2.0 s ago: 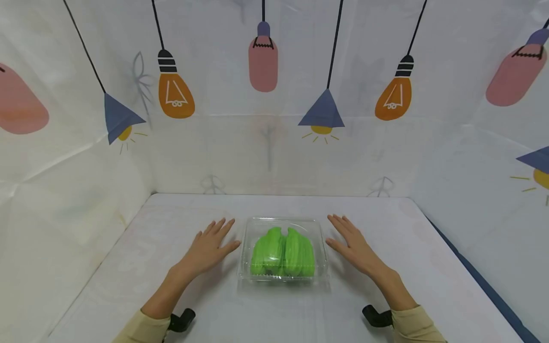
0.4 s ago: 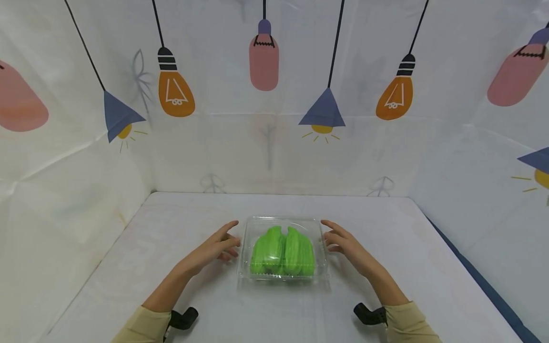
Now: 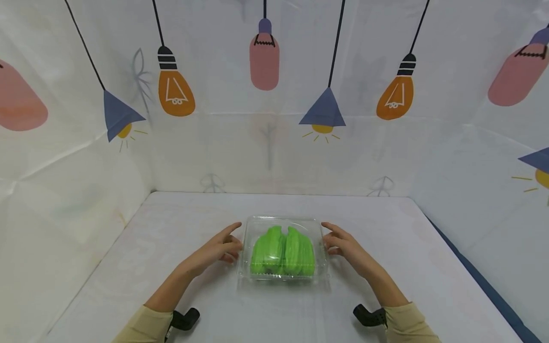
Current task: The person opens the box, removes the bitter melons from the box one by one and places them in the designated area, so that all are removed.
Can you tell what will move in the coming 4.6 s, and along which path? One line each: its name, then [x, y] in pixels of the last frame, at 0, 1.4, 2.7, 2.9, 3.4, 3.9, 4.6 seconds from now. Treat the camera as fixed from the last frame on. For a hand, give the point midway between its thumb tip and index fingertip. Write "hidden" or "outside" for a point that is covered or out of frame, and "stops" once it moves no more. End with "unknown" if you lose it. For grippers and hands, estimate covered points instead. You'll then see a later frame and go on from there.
left hand: [240, 236] [241, 237] [243, 243] [243, 244] [243, 243] [243, 245] [242, 252]
right hand: [325, 233] [323, 237] [326, 246] [326, 247] [327, 248] [328, 248] [329, 253]

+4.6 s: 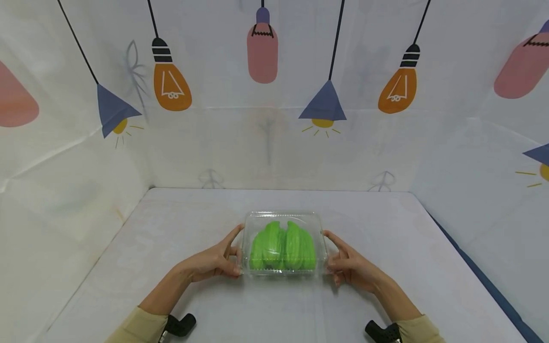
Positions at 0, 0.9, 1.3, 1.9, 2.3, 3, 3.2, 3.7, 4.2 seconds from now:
right hand: [329, 250] [328, 253] [328, 253] [328, 254] [328, 254] [329, 258] [329, 258] stops

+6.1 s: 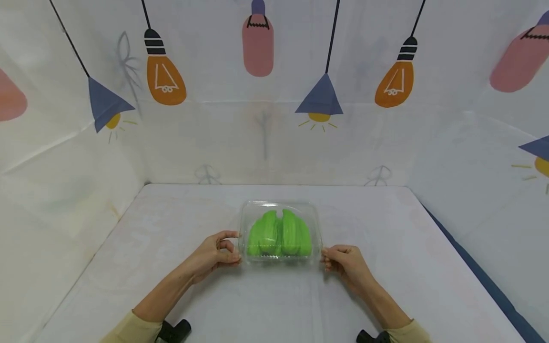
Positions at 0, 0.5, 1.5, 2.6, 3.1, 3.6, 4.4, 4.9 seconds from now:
left hand: [239, 248] [238, 248] [237, 248] [238, 250] [238, 255] [237, 258] stops

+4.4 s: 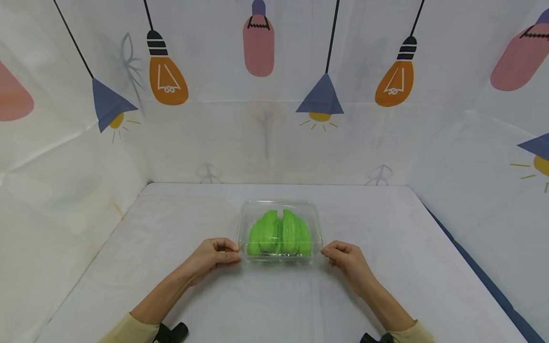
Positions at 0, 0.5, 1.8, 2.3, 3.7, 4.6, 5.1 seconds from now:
left hand: [238, 258] [237, 259] [236, 247] [235, 244] [237, 247] [237, 243] [238, 243]
right hand: [324, 255] [324, 251] [326, 243] [331, 235] [332, 210] [329, 199] [327, 196]

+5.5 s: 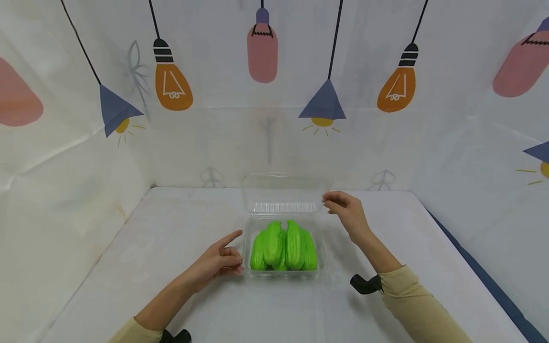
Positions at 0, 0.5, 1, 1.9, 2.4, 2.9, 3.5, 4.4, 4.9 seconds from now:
right hand: [326, 201] [324, 200] [324, 200] [321, 204] [321, 206] [321, 209] [321, 214] stops

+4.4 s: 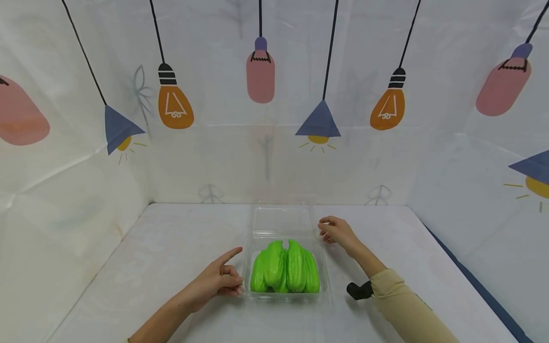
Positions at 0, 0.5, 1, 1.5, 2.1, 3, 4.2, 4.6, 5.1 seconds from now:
green bitter melon: [296, 266] [296, 266] [296, 266] [296, 266] [296, 266] [294, 262] [304, 240] [311, 228] [321, 216]
left hand: [241, 266] [241, 266] [240, 261] [242, 256] stops
right hand: [321, 225] [323, 227] [315, 231] [301, 250] [292, 259] [291, 262] [307, 241] [314, 229] [324, 216]

